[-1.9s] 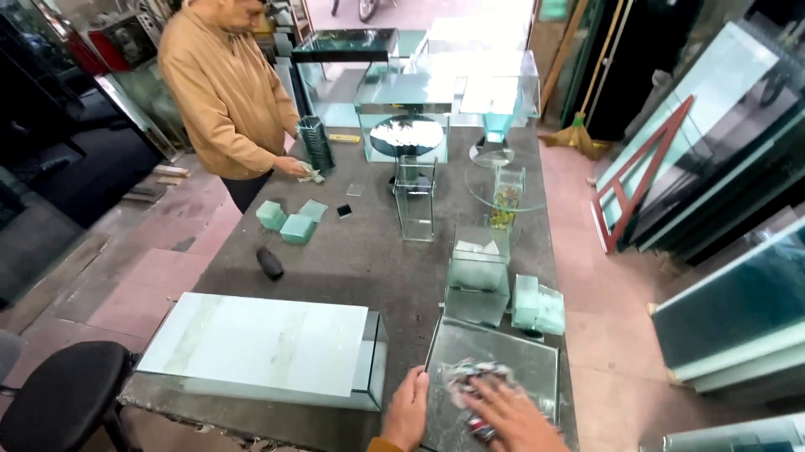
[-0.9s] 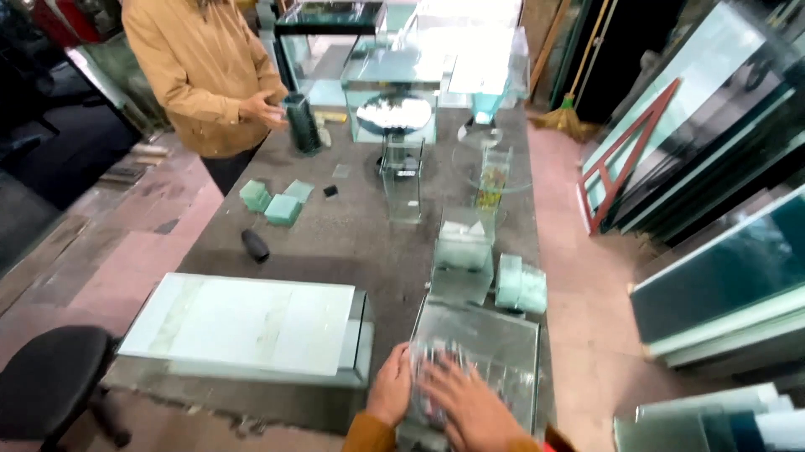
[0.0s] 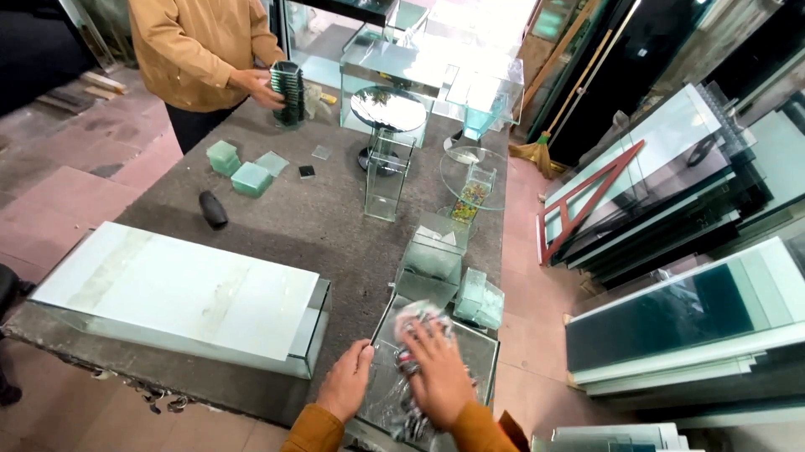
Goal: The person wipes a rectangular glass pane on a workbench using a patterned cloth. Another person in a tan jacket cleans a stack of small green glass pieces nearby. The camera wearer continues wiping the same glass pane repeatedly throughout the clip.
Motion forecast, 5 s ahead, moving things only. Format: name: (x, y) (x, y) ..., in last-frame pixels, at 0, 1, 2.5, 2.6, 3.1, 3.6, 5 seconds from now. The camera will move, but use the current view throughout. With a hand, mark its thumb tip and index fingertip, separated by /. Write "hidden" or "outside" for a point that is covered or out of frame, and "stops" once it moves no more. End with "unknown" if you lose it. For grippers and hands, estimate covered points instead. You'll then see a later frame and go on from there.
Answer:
patterned cloth: (420, 355) (411, 369) (403, 378) (408, 396) (410, 394) (410, 395) (431, 357)
right hand: (407, 366)/(397, 329) (400, 378)/(388, 343) (387, 379)/(377, 340) (392, 414)/(381, 372) (384, 398)/(381, 356) (385, 401)/(383, 358) (420, 367)/(415, 327)

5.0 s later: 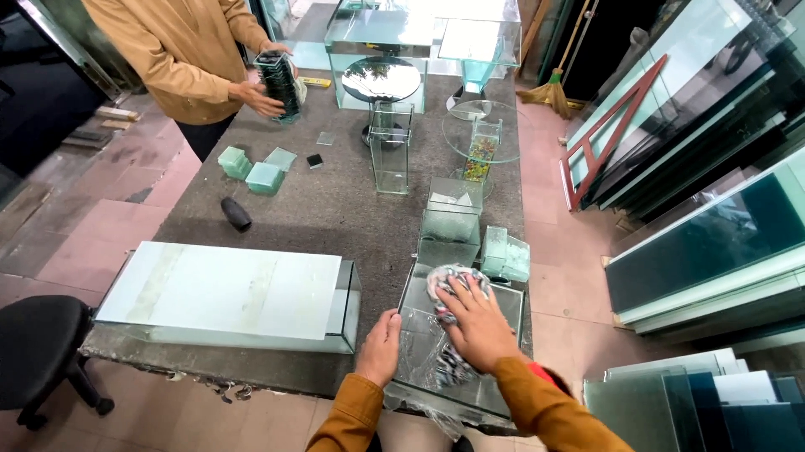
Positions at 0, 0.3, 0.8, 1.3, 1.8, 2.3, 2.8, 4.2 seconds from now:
patterned cloth: (455, 314) (441, 352) (434, 352) (427, 334) (431, 326) (429, 310) (451, 307) (443, 344)
right hand: (446, 325)/(436, 289) (426, 374)/(412, 335) (417, 367)/(406, 329) (408, 333)/(404, 307) (412, 342)/(405, 309) (412, 324)/(406, 287) (435, 316)/(429, 281) (436, 380)/(417, 339)

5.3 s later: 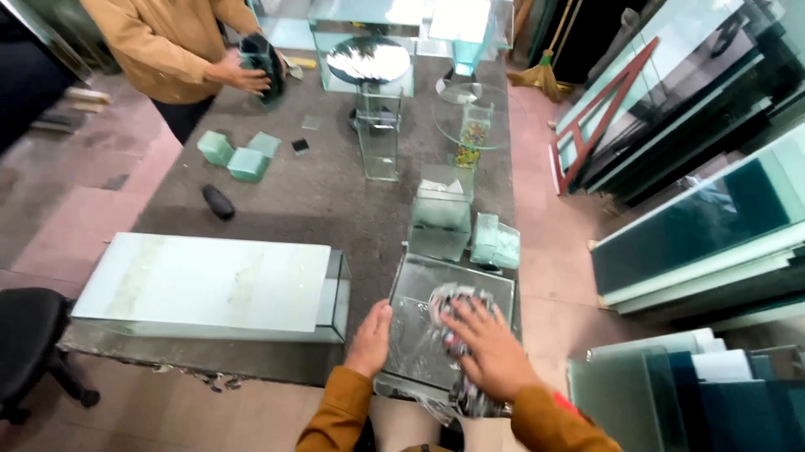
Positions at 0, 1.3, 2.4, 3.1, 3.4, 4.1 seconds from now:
patterned cloth: (463, 336) (440, 308) stops
right hand: (449, 351)/(438, 315) (425, 318)/(417, 282) stops

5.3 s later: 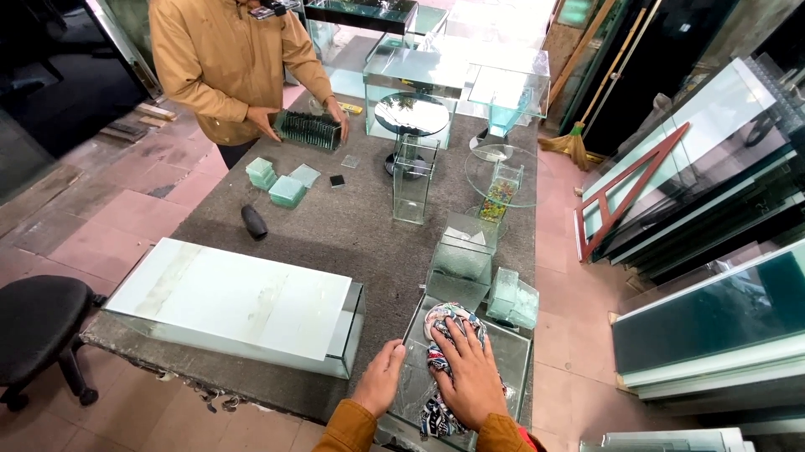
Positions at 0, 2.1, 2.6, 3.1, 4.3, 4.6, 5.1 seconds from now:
patterned cloth: (452, 359) (445, 355) (449, 357) (450, 335) (441, 367) (452, 381) (450, 383)
right hand: (432, 366)/(430, 329) (430, 369)/(426, 328) (431, 369)/(428, 330) (436, 364)/(422, 350) (429, 401)/(415, 359) (431, 424)/(425, 376) (431, 417)/(419, 373)

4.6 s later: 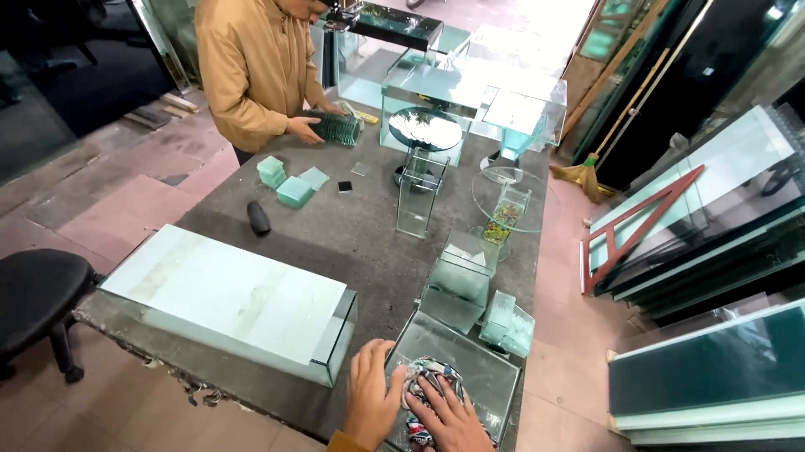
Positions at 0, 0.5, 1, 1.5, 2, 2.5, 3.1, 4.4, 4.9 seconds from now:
patterned cloth: (431, 402) (430, 404) (426, 403) (426, 402) (427, 402) (428, 404) (422, 401) (444, 368) (433, 361)
right hand: (405, 445)/(404, 394) (406, 438)/(399, 390) (405, 443)/(400, 391) (410, 447)/(400, 392) (408, 445)/(401, 394) (409, 444)/(401, 393) (395, 443)/(398, 392) (420, 376)/(422, 335) (416, 371)/(413, 332)

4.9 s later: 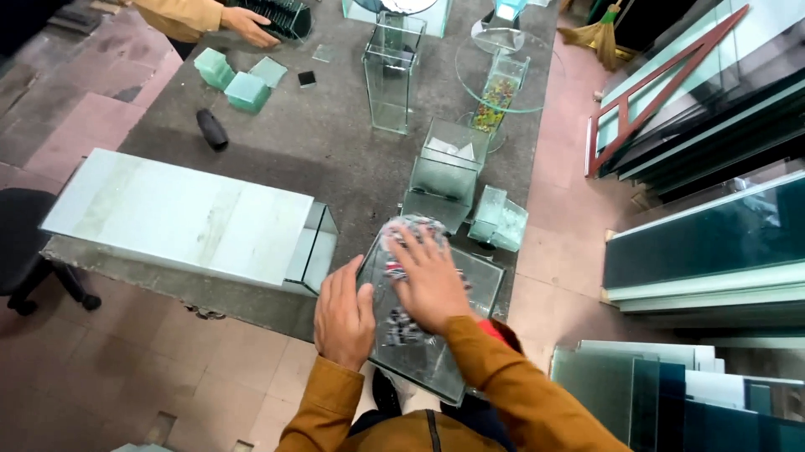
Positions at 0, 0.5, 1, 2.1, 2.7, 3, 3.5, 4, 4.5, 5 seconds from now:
patterned cloth: (410, 270) (435, 275) (438, 294) (431, 293) (430, 277) (400, 318) (392, 315) (386, 299) (410, 249) (468, 304)
right hand: (392, 282)/(385, 241) (421, 291)/(409, 248) (421, 309)/(411, 268) (431, 319)/(405, 274) (414, 288)/(403, 250) (382, 340)/(365, 295) (377, 337)/(362, 289) (369, 317)/(357, 271) (392, 263)/(386, 219) (458, 321)/(452, 267)

